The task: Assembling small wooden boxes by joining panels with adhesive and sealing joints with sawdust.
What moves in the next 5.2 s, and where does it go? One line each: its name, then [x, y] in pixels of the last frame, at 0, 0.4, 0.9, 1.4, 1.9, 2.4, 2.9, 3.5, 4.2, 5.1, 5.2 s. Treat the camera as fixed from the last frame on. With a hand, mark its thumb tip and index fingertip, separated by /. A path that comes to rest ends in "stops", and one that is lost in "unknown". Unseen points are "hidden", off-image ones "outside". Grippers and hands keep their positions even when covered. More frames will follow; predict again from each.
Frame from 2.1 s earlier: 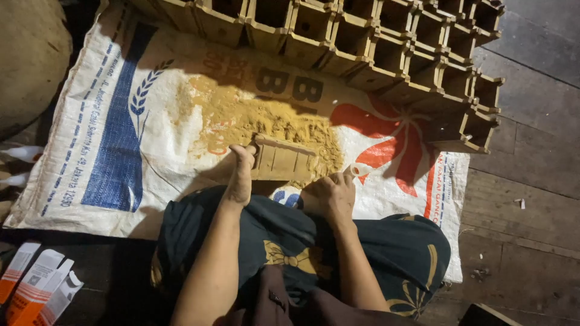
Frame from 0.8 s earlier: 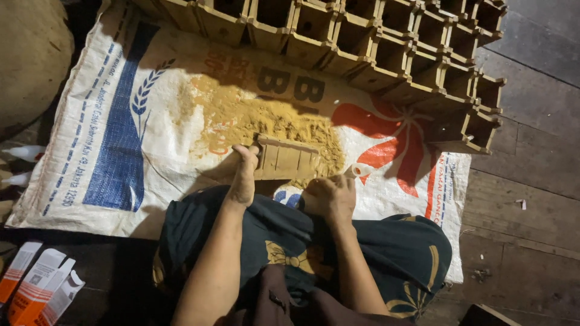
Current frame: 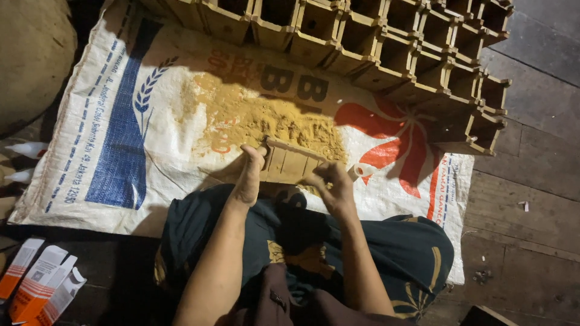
small wooden box: [292, 163] [291, 160] [286, 154] [285, 152] [288, 153] [288, 154] [278, 149] [288, 157] [281, 157] [281, 152] [283, 150]
small white glue bottle: [362, 171] [362, 171] [362, 171] [362, 171] [362, 171] [362, 171] [362, 171] [362, 171] [362, 171] [371, 180] [364, 180]
left hand: [245, 152]/[269, 143] [240, 149]/[267, 159] [248, 144]/[270, 134] [246, 140]/[277, 126] [241, 152]/[263, 135] [244, 152]/[267, 137] [238, 139]/[259, 122] [249, 151]/[276, 147] [257, 138]/[301, 150] [241, 143]/[263, 130] [240, 144]/[260, 133]
right hand: [301, 179]/[315, 171] [329, 166]/[334, 160] [314, 172]/[318, 176] [270, 184]/[274, 169] [277, 185]/[283, 168] [268, 190]/[269, 177] [317, 169]/[318, 167] [290, 176]/[294, 176] [284, 160]/[295, 150] [357, 165]/[363, 174] [355, 172]/[358, 172]

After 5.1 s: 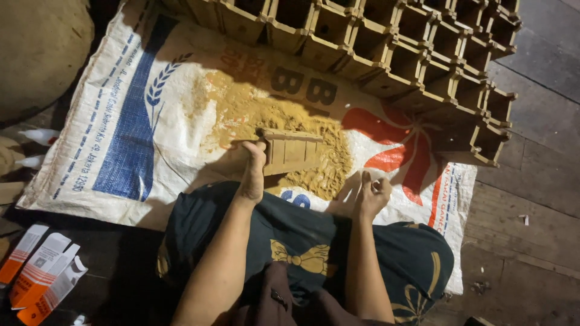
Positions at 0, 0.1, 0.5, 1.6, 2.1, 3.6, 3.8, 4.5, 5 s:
small white glue bottle: [376, 186] [370, 184] [299, 190] [284, 191] [284, 192] [302, 190] [303, 189] [311, 187] [317, 187]
left hand: [251, 142]/[272, 130] [249, 143]/[268, 133] [248, 141]/[266, 131] [250, 146]/[281, 155] [249, 144]/[272, 160] [251, 146]/[276, 136] [248, 149]/[271, 140] [248, 145]/[280, 132] [244, 151]/[272, 141]
right hand: [362, 170]/[368, 179] [360, 177]/[363, 177] [298, 195]/[305, 184] [287, 196]/[290, 187] [287, 196]/[290, 189] [300, 193]/[305, 186] [301, 193]/[307, 186] [310, 191]/[314, 185] [314, 190]/[320, 185]

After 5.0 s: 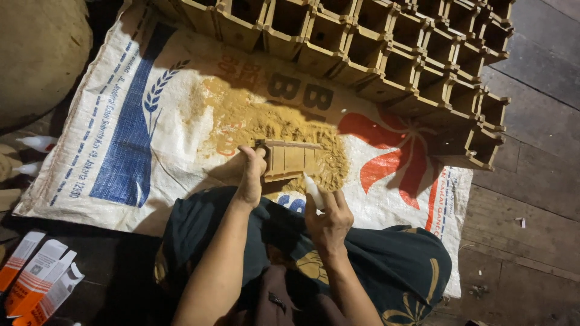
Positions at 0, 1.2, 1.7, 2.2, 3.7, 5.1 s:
small wooden box: [289, 160] [292, 167] [267, 148] [256, 142] [257, 143] [283, 157]
small white glue bottle: [314, 192] [360, 196] [377, 182] [383, 192] [388, 192] [388, 192]
left hand: [242, 156]/[269, 146] [243, 148]/[278, 151] [231, 148]/[252, 140] [249, 163]/[244, 140] [282, 160]/[261, 135] [298, 181]/[296, 173]
right hand: [311, 194]/[317, 189] [350, 189]/[361, 187] [378, 184]/[388, 183] [383, 189]/[404, 190] [347, 193]/[345, 184] [320, 189]/[320, 181]

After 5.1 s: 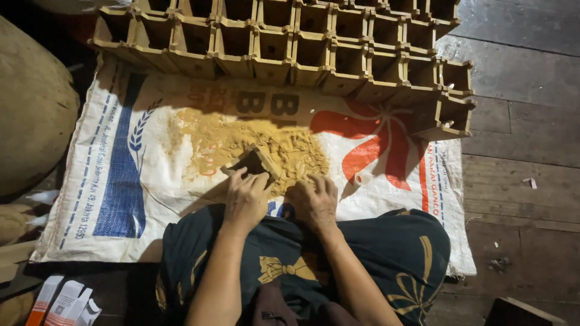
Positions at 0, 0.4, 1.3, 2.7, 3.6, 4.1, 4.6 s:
small wooden box: [254, 166] [257, 163] [277, 179] [274, 182] [281, 183] stops
left hand: [272, 185]/[269, 178] [280, 186]/[271, 169] [267, 190]/[245, 152] [278, 209]/[263, 154] [283, 211]/[267, 157] [283, 205]/[278, 163] [283, 205]/[275, 162]
right hand: [303, 190]/[300, 183] [290, 195]/[296, 192] [302, 174]/[303, 170] [299, 168]/[299, 160] [307, 183]/[306, 180] [286, 172]/[289, 172] [290, 180]/[281, 170]

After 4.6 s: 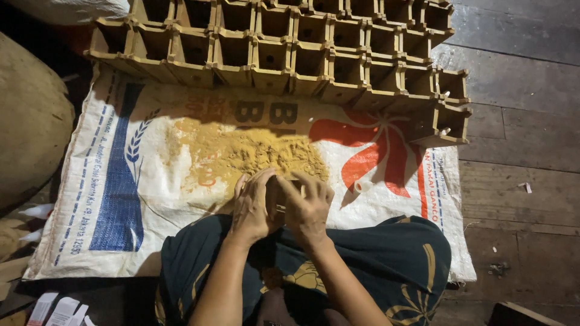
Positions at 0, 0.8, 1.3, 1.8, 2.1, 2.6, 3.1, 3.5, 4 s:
small wooden box: [278, 197] [273, 184] [274, 185] [270, 182] [270, 182] [267, 176] [272, 179] [265, 183] [264, 183]
left hand: [284, 214]/[275, 171] [285, 204]/[255, 159] [267, 182]/[269, 161] [263, 180]/[264, 161] [268, 182]/[262, 161] [280, 198]/[247, 151] [282, 202]/[256, 159] [281, 195]/[261, 158] [274, 193]/[262, 158]
right hand: [291, 190]/[281, 180] [294, 202]/[300, 202] [277, 174]/[279, 175] [273, 184]/[265, 175] [272, 185]/[264, 177] [296, 204]/[300, 194] [300, 180]/[302, 181] [271, 167]/[272, 169] [261, 177]/[257, 168]

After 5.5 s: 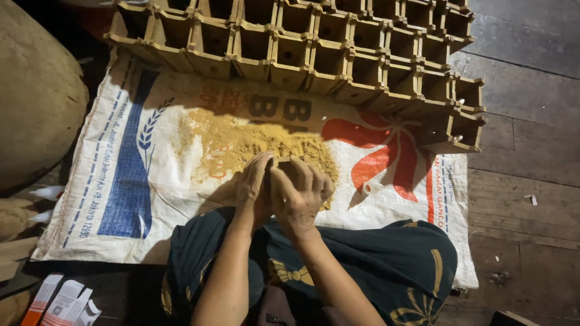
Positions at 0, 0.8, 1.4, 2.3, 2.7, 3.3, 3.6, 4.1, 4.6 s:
left hand: [284, 189]/[272, 156] [287, 197]/[266, 151] [289, 194]/[260, 144] [286, 194]/[259, 145] [286, 193]/[259, 144] [290, 199]/[265, 149] [291, 201]/[273, 153] [286, 196]/[273, 154] [284, 193]/[273, 154]
right hand: [277, 174]/[274, 166] [306, 180]/[302, 173] [308, 199]/[311, 197] [297, 182]/[299, 175] [293, 181]/[296, 172] [310, 197]/[306, 194] [317, 185]/[318, 188] [282, 194]/[280, 197] [288, 209]/[275, 198]

